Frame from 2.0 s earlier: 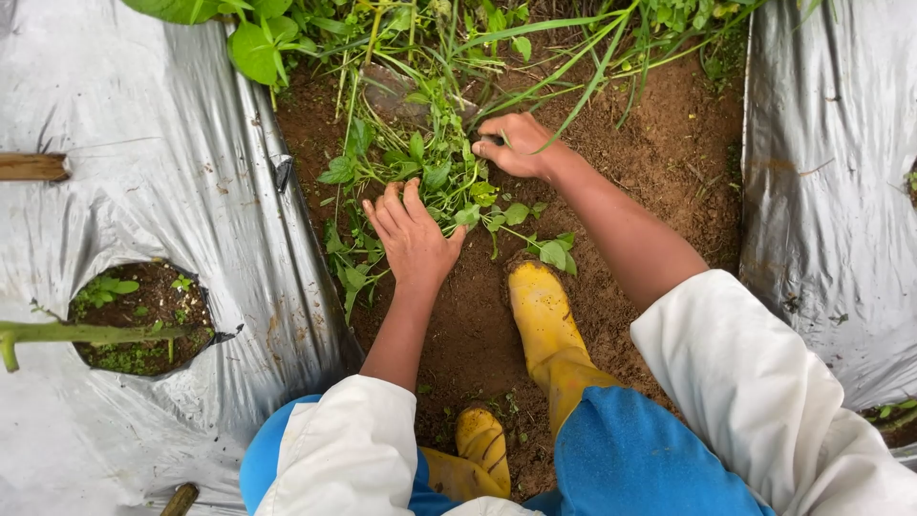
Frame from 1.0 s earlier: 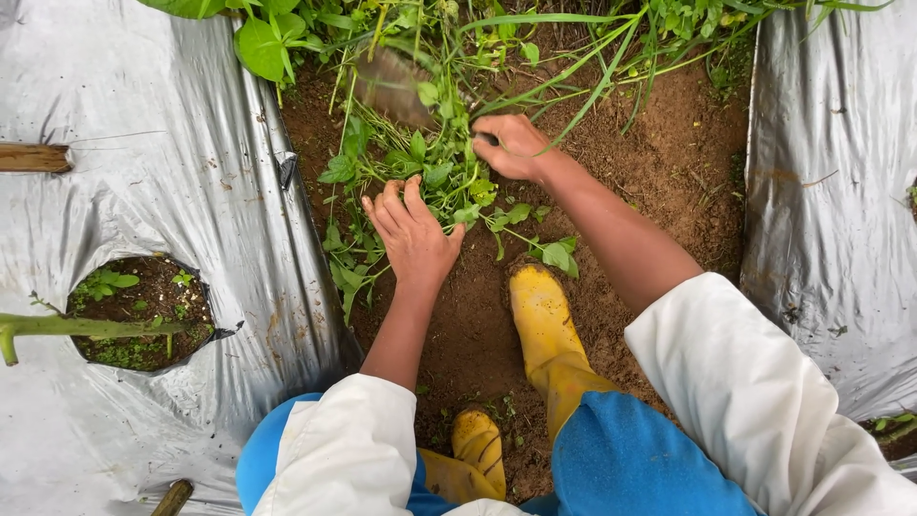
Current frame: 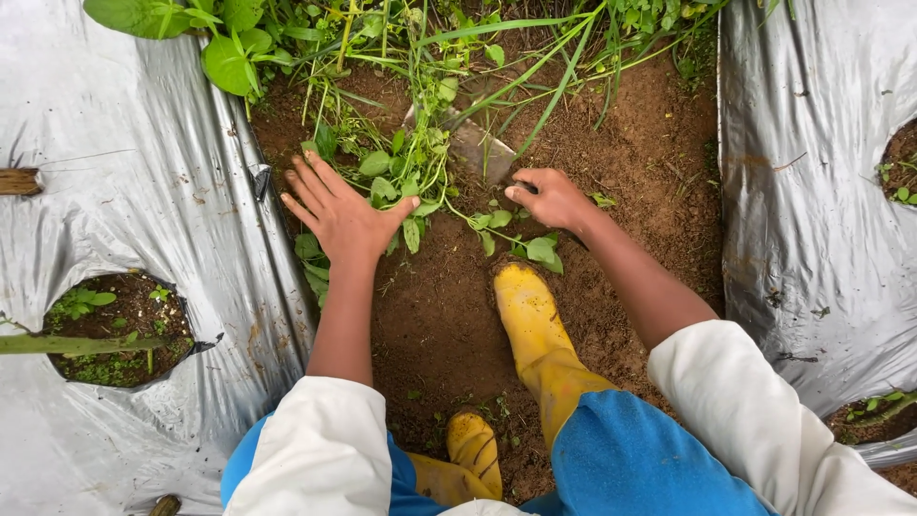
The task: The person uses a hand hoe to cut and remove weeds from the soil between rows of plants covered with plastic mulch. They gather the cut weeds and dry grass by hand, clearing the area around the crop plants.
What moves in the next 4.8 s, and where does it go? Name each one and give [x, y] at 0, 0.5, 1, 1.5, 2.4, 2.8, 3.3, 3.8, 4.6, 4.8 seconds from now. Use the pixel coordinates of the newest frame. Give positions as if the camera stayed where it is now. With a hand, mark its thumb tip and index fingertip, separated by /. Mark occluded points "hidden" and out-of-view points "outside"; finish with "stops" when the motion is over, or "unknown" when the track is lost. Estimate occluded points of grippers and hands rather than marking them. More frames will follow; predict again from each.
hand hoe with flat metal blade: [473, 146] [574, 156] [382, 73] [379, 74] [408, 128] [449, 123] [481, 146] [454, 136] [538, 137] [523, 117]
bunch of leafy green weeds: [401, 183] [398, 180] [392, 181] [399, 187] [401, 195] [415, 197] [421, 202] [428, 202] [439, 188] [434, 192]
left hand: [411, 202]/[313, 155] [405, 192]/[379, 170] [394, 196]/[388, 187] [409, 209]/[405, 201] [406, 211]/[377, 187] [422, 230]/[365, 172] [425, 233]/[399, 195] [421, 237]/[411, 220] [403, 201]/[402, 166] [406, 214]/[398, 170]
right hand: [512, 189]/[513, 186] [599, 227]/[601, 209] [441, 127]/[448, 113] [431, 116]/[443, 114] [465, 169]/[473, 166] [496, 165]/[502, 159] [526, 186]/[532, 194] [496, 178]/[499, 173] [591, 177]/[594, 168] [580, 159]/[584, 145]

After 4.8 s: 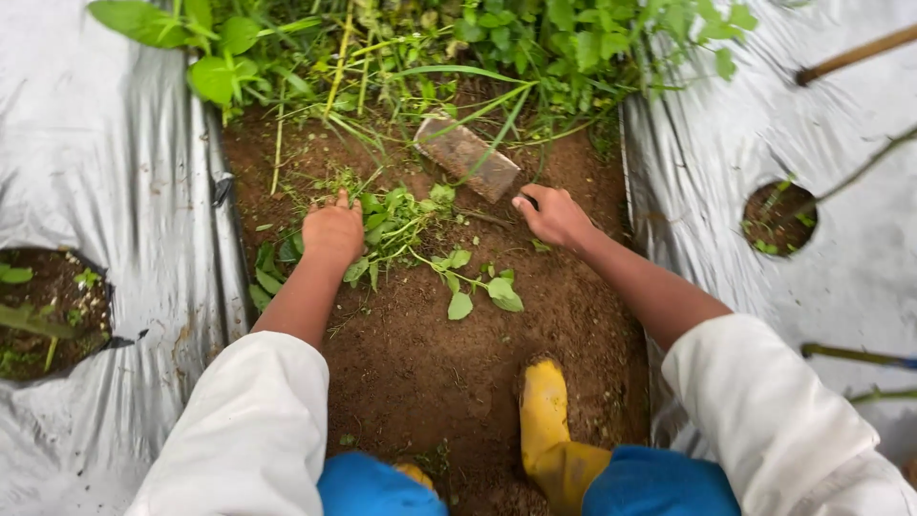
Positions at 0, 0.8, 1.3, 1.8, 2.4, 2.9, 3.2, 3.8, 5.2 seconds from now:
hand hoe with flat metal blade: [474, 162] [412, 164] [390, 160] [389, 151] [353, 155] [344, 167] [354, 169] [383, 190] [357, 204]
bunch of leafy green weeds: [390, 229] [389, 247] [386, 254] [388, 254] [387, 253] [386, 255] [385, 252] [386, 258] [398, 275]
left hand: [361, 247]/[357, 207] [373, 281]/[362, 243] [376, 282]/[362, 247] [375, 281]/[363, 250] [375, 281]/[362, 251] [372, 282]/[361, 252] [371, 280]/[359, 250] [377, 284]/[358, 252] [384, 305]/[373, 289]
right hand: [521, 199]/[525, 192] [464, 204]/[464, 198] [430, 197]/[434, 186] [427, 180]/[429, 175] [403, 197]/[408, 189] [397, 201]/[398, 189] [416, 200]/[417, 196] [444, 224]/[445, 227] [417, 229]/[416, 225]

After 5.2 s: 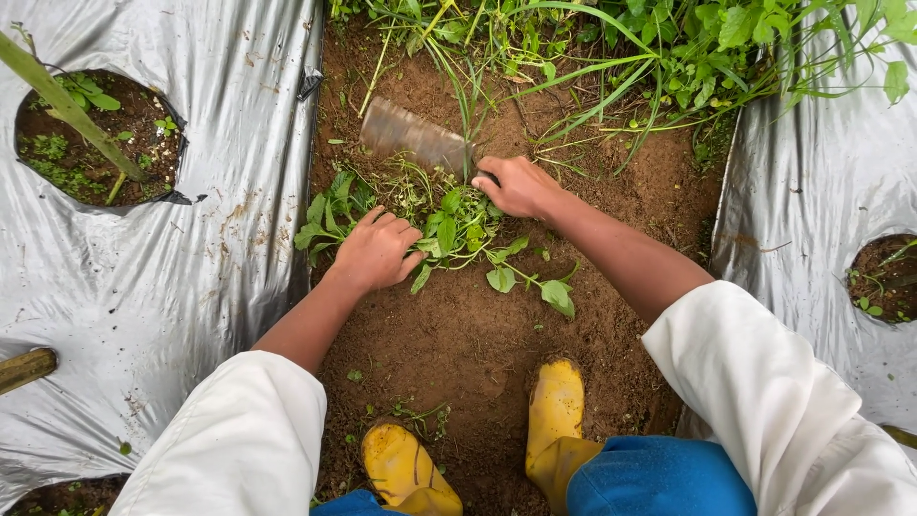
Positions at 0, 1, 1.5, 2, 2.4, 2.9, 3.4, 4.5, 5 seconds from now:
hand hoe with flat metal blade: [428, 143] [490, 165] [604, 142] [574, 150] [584, 161] [577, 166] [550, 175] [477, 152] [433, 131]
bunch of leafy green weeds: [447, 229] [444, 233] [446, 234] [454, 236] [455, 237] [456, 236] [456, 236] [447, 248] [447, 250]
left hand: [423, 256]/[417, 237] [420, 247]/[407, 229] [415, 246]/[409, 231] [416, 256]/[404, 231] [412, 255]/[404, 232] [410, 254]/[400, 230] [411, 257]/[401, 234] [407, 266]/[397, 245] [408, 273]/[392, 246]
right hand: [481, 185]/[480, 183] [545, 215]/[540, 211] [612, 201]/[619, 196] [590, 213]/[588, 212] [593, 218]/[596, 214] [592, 223]/[594, 223] [582, 235]/[583, 225] [505, 217]/[508, 214] [476, 187]/[479, 184]

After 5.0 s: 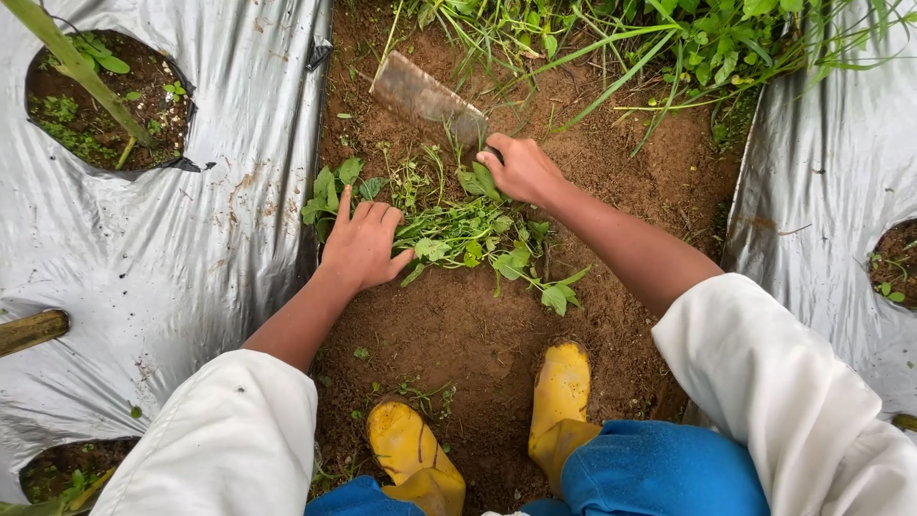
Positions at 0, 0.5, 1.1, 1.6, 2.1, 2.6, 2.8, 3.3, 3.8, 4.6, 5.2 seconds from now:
hand hoe with flat metal blade: [440, 106] [424, 150] [479, 159] [483, 179] [432, 170] [478, 199] [477, 188] [456, 216] [459, 220] [502, 192] [487, 210]
bunch of leafy green weeds: [453, 229] [449, 230] [454, 259] [455, 260] [455, 261] [455, 261] [461, 259] [463, 275] [467, 279] [459, 269] [451, 271]
left hand: [413, 252]/[397, 224] [412, 252]/[401, 216] [417, 272]/[391, 198] [418, 280]/[387, 203] [415, 277]/[389, 199] [431, 286]/[416, 202] [467, 315]/[493, 253] [472, 316]/[487, 254] [457, 291]/[468, 239] [419, 266]/[398, 209] [398, 272]/[390, 248]
right hand: [483, 165]/[486, 162] [478, 183]/[481, 183] [525, 212]/[528, 214] [527, 233]/[529, 229] [487, 209]/[490, 206] [527, 246]/[529, 251] [525, 248]/[523, 250] [507, 285]/[508, 283] [509, 278]/[512, 285] [550, 253]/[547, 253] [535, 264]/[533, 256]

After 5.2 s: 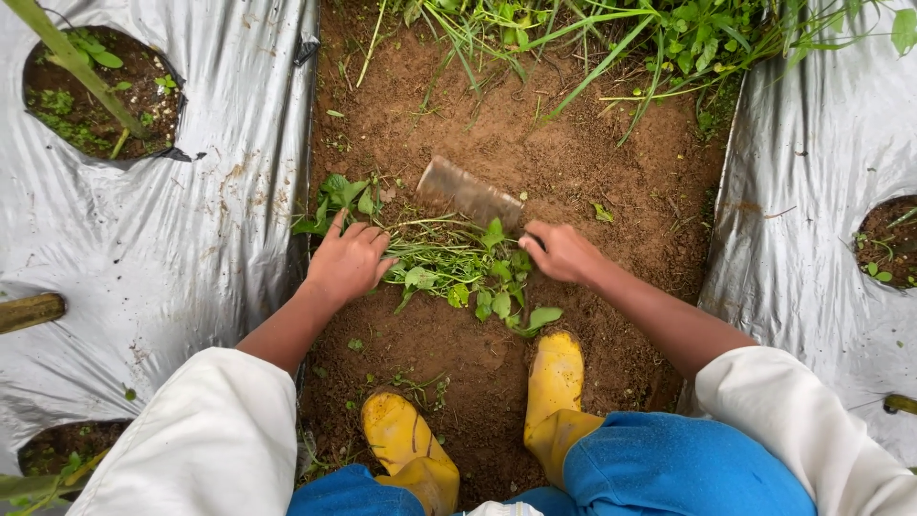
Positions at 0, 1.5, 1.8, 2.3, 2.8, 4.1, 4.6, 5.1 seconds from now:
hand hoe with flat metal blade: [480, 201] [436, 186] [439, 196] [429, 223] [425, 204] [412, 221] [449, 227] [434, 216]
bunch of leafy green weeds: [444, 261] [429, 282] [428, 283] [420, 286] [429, 294] [439, 300] [437, 303] [435, 308]
left hand: [392, 262]/[385, 239] [377, 286]/[359, 262] [383, 276]/[348, 252] [363, 249]/[366, 243] [376, 278]/[378, 279] [429, 320]/[423, 299] [438, 327]/[404, 278] [442, 331]/[400, 271]
right hand: [527, 253]/[525, 246] [472, 234]/[476, 228] [477, 249]/[487, 251] [482, 260]/[484, 264] [471, 255]/[474, 249] [464, 248]/[467, 247] [499, 271]/[502, 271] [477, 267]/[482, 267]

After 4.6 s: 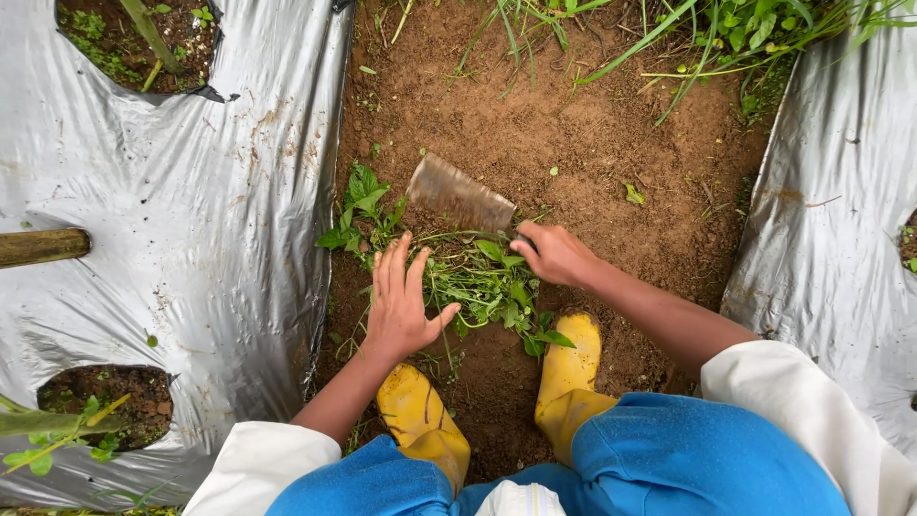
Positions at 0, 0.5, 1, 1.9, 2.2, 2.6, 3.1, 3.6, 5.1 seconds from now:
hand hoe with flat metal blade: [471, 202] [457, 189] [459, 226] [571, 163] [543, 213] [488, 238] [442, 193] [431, 270] [457, 271]
bunch of leafy green weeds: [458, 278] [456, 283] [461, 285] [469, 289] [468, 295] [458, 303] [437, 301] [463, 327] [455, 354]
left hand: [458, 302]/[427, 251] [461, 307]/[423, 243] [466, 311]/[433, 251] [467, 311]/[435, 256] [472, 327]/[433, 277] [459, 350]/[426, 291] [426, 365]/[398, 336] [476, 342]/[438, 313] [463, 343]/[402, 322]
right hand: [520, 249]/[522, 250] [498, 244]/[502, 245] [509, 263]/[510, 262] [607, 218]/[609, 213] [576, 264]/[579, 253] [541, 278]/[540, 265] [481, 242]/[487, 236] [478, 290]/[487, 286] [495, 316]/[501, 310]

